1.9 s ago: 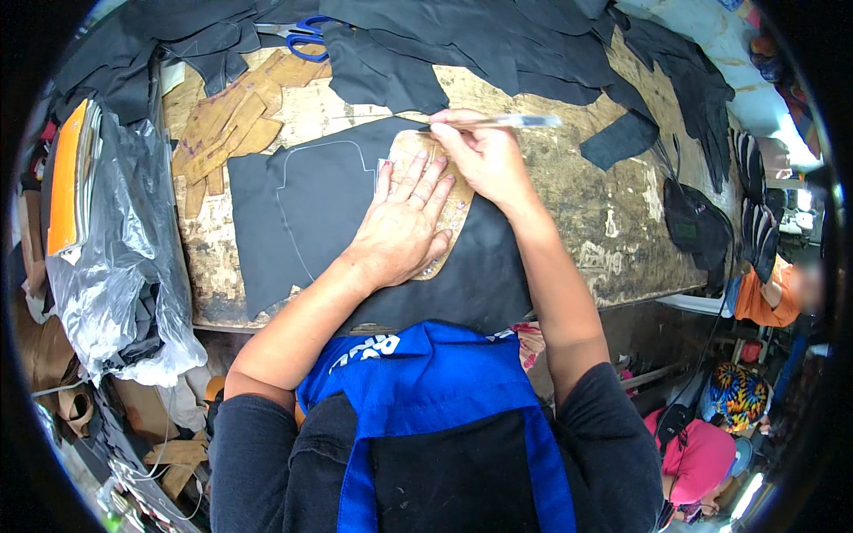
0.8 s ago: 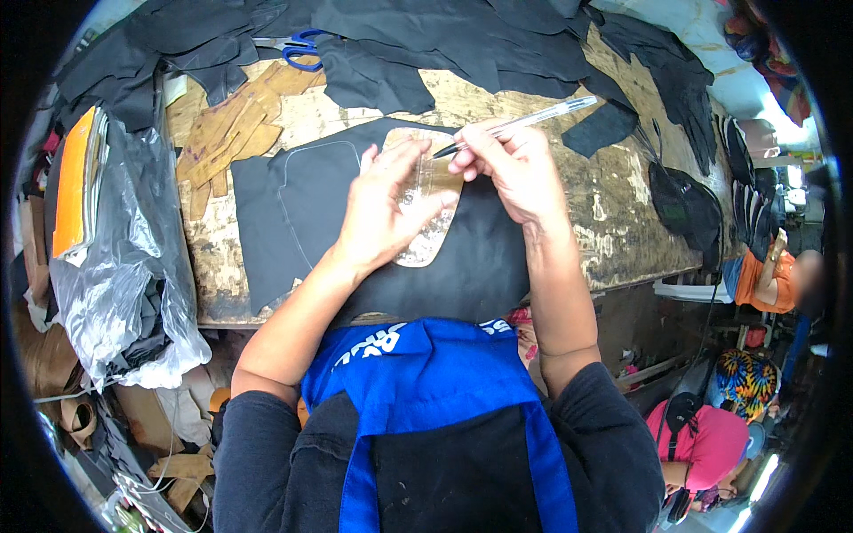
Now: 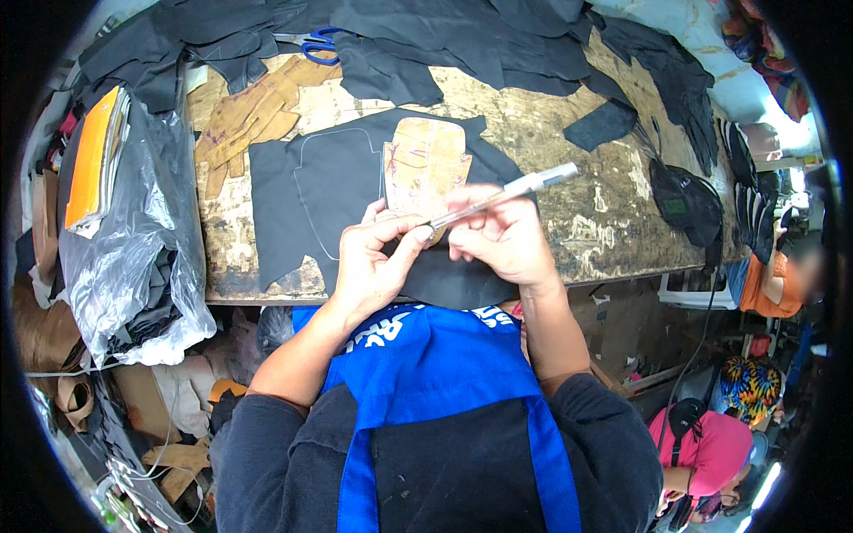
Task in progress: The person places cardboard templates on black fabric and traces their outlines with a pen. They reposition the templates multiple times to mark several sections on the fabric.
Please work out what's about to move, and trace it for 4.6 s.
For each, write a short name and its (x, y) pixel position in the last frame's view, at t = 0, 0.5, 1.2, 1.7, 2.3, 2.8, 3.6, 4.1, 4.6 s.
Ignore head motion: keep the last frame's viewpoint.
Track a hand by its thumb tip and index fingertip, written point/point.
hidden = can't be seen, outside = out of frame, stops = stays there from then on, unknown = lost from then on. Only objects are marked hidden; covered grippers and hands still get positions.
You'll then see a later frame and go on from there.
clear pen: (501, 196) (515, 209) (533, 146) (508, 130) (497, 126) (397, 109) (667, 237) (687, 229) (688, 232)
wide cardboard template: (426, 180) (426, 180) (344, 184) (299, 200) stops
left hand: (427, 232)/(430, 228) (441, 239)/(441, 237) (388, 240)/(367, 185) (330, 241)/(313, 204) (327, 242)/(308, 204) (328, 237)/(303, 204) (331, 238)/(309, 207) stops
right hand: (451, 217)/(452, 208) (457, 225)/(456, 211) (506, 130)/(497, 134) (464, 124)/(467, 129) (453, 124)/(455, 129) (360, 127)/(366, 133) (667, 212)/(685, 236) (678, 202)/(695, 232) (688, 220)/(707, 237)

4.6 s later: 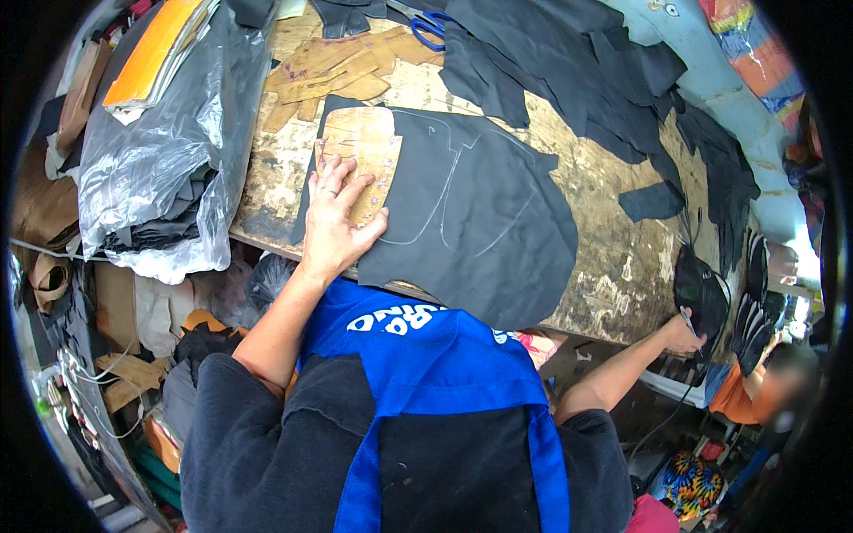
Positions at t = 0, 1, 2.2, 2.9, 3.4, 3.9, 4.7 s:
clear pen: (689, 322) (661, 339) (598, 260) (657, 268) (641, 288) (602, 275) (548, 259)
wide cardboard template: (360, 165) (358, 164) (384, 153) (367, 145) (365, 143) (357, 140) (347, 137)
black fabric sheet with traced outlines: (448, 213) (448, 213) (448, 213) (448, 213) (448, 213) (448, 213) (427, 193)
black pouch with cord: (701, 293) (672, 292) (676, 295) (682, 297) stops
left hand: (377, 214)/(369, 179) (379, 212)/(369, 177) (381, 180)/(367, 148) (374, 170)/(353, 137) (374, 168)/(349, 132) (368, 164)/(339, 129) (351, 161)/(326, 126)
right hand: (693, 312)/(704, 333) (680, 329)/(684, 322) (602, 221)/(616, 226) (659, 258)/(671, 256) (668, 238)/(676, 227) outside/(531, 487) (532, 240)/(572, 223)

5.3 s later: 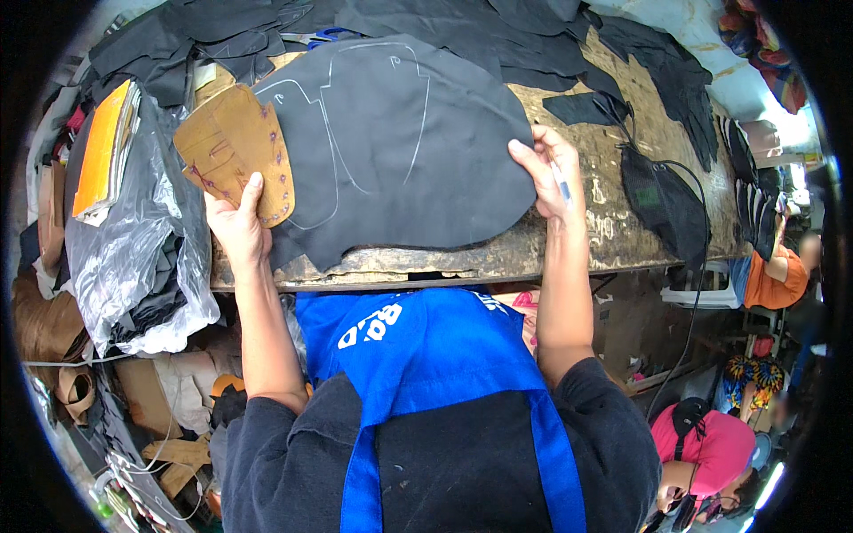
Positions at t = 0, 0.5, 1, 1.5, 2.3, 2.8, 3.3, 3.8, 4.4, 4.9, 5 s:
clear pen: (556, 171) (592, 133) (618, 154) (573, 192) (643, 200) (594, 163) (609, 204) (546, 228) (465, 201) (488, 217) (472, 209)
wide cardboard template: (240, 157) (194, 125) (164, 128) (220, 176) (650, 171) (583, 124) (616, 182) (598, 199) stops
black fabric sheet with traced outlines: (386, 149) (369, 121) (364, 119) (377, 161) (373, 194) stops
narrow slotted cardboard template: hidden hidden hidden hidden hidden hidden (265, 117) (298, 116) (427, 192) (435, 186) (435, 185)
left hand: (258, 176)/(225, 157) (212, 145)/(187, 124) (187, 154)/(160, 131) (230, 196)/(205, 179) (262, 190)/(249, 185) (240, 152)/(234, 150) (238, 144)/(224, 131) (299, 148)/(291, 143) (409, 222)/(411, 175) (424, 221)/(435, 167) (425, 222)/(434, 165)
right hand: (509, 145)/(512, 136) (530, 100)/(527, 83) (554, 103)/(556, 85) (510, 156)/(518, 140) (645, 189)/(650, 161) (599, 160)/(594, 128) (604, 204)/(607, 180) (514, 183)/(531, 155) (449, 177)/(471, 143) (462, 194)/(471, 169) (444, 210)/(453, 177)

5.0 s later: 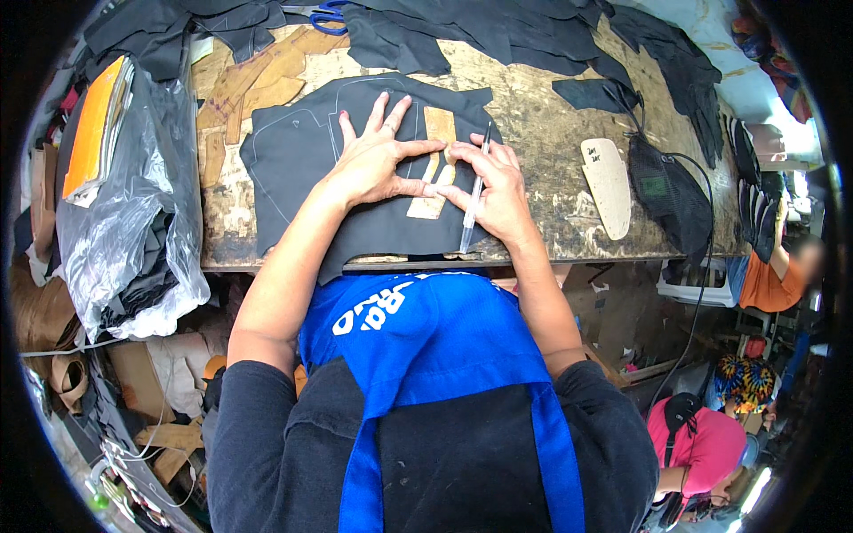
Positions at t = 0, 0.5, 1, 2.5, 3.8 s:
clear pen: (476, 189) (477, 189) (478, 186) (451, 176) (448, 167)
narrow slotted cardboard template: (439, 163) (438, 162) (438, 162) (416, 157) (415, 158)
left hand: (426, 200)/(438, 143) (426, 198)/(436, 128) (416, 175)/(411, 104) (435, 248)/(440, 195) (396, 225)/(364, 166)
right hand: (447, 189)/(458, 155) (446, 189)/(455, 153) (444, 190)/(457, 156) (420, 190)/(425, 146) (419, 169)/(419, 141)

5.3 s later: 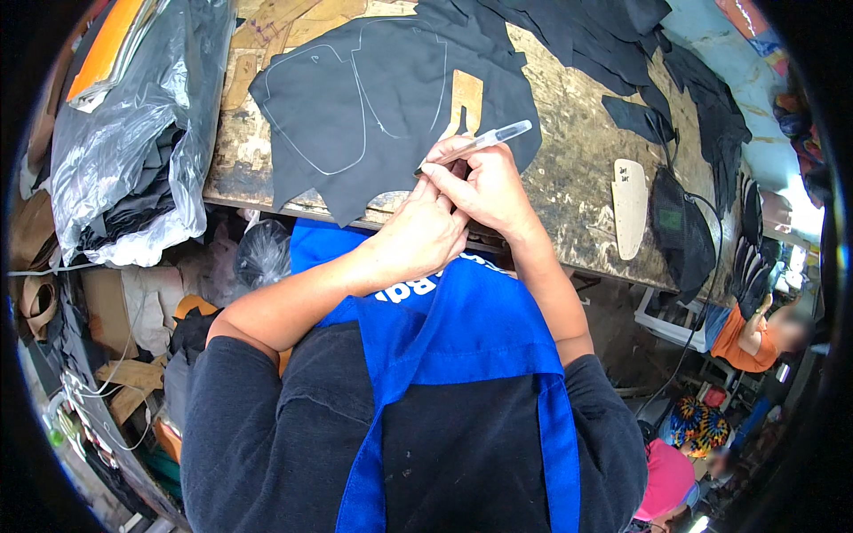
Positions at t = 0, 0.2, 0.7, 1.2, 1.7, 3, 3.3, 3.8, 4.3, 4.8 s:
clear pen: (475, 147) (493, 109) (500, 61) (500, 49) (510, 56) (476, 183) (534, 173) (539, 170) (515, 186) (485, 193)
narrow slotted cardboard template: (461, 127) (461, 120) (459, 122) (459, 118) (460, 125) (456, 126) (456, 125) (389, 118) (456, 125) (455, 125)
left hand: (459, 232)/(465, 194) (462, 218)/(475, 172) (454, 173)/(468, 143) (437, 158)/(471, 118) (439, 156)/(468, 115) (437, 158)/(465, 112) (436, 158)/(464, 112) (380, 163)/(386, 105) (434, 167)/(463, 102) (432, 168)/(460, 102)
right hand: (430, 171)/(434, 165) (450, 124)/(454, 122) (460, 75)/(464, 78) (462, 59)/(467, 58) (469, 61)/(476, 61) (427, 179)/(430, 172) (471, 166)/(477, 164) (486, 153)/(488, 152) (457, 175)/(460, 171) (431, 187)/(432, 175)

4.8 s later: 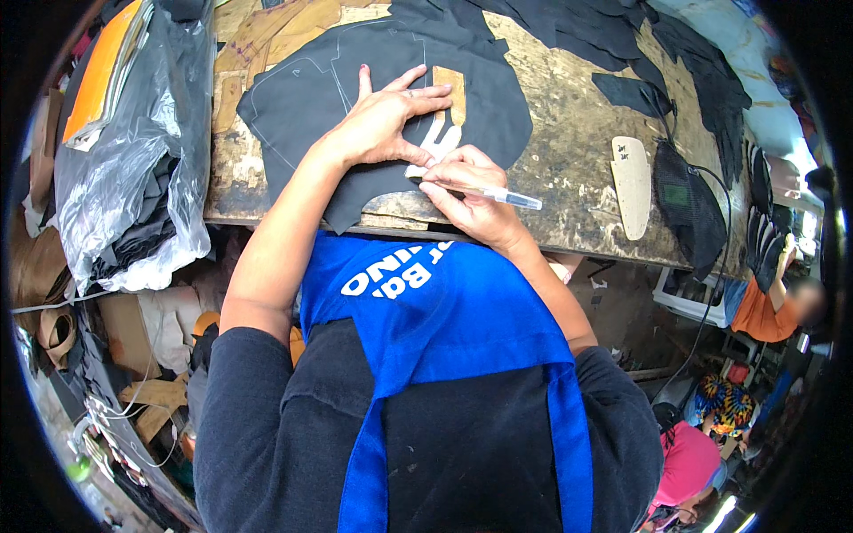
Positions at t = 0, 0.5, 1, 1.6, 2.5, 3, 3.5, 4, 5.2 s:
clear pen: (480, 191) (495, 175) (526, 87) (531, 155) (472, 177) (479, 156) (712, 180) (470, 173) (537, 141)
narrow slotted cardboard template: (444, 125) (444, 126) (404, 119) (443, 125) (446, 126) (446, 125) (445, 126) (448, 124) (383, 98)
left hand: (425, 171)/(446, 101) (428, 174)/(447, 102) (395, 167)/(401, 94) (427, 174)/(446, 103) (424, 167)/(449, 104) (424, 167)/(449, 104) (428, 173)/(449, 103) (426, 163)/(450, 103) (380, 143)/(379, 75)
right hand: (425, 191)/(425, 179) (442, 177)/(449, 176) (468, 86)/(469, 87) (472, 146)/(471, 139) (422, 188)/(427, 180) (435, 172)/(441, 170) (674, 207)/(650, 216) (424, 177)/(425, 170) (476, 146)/(479, 149)

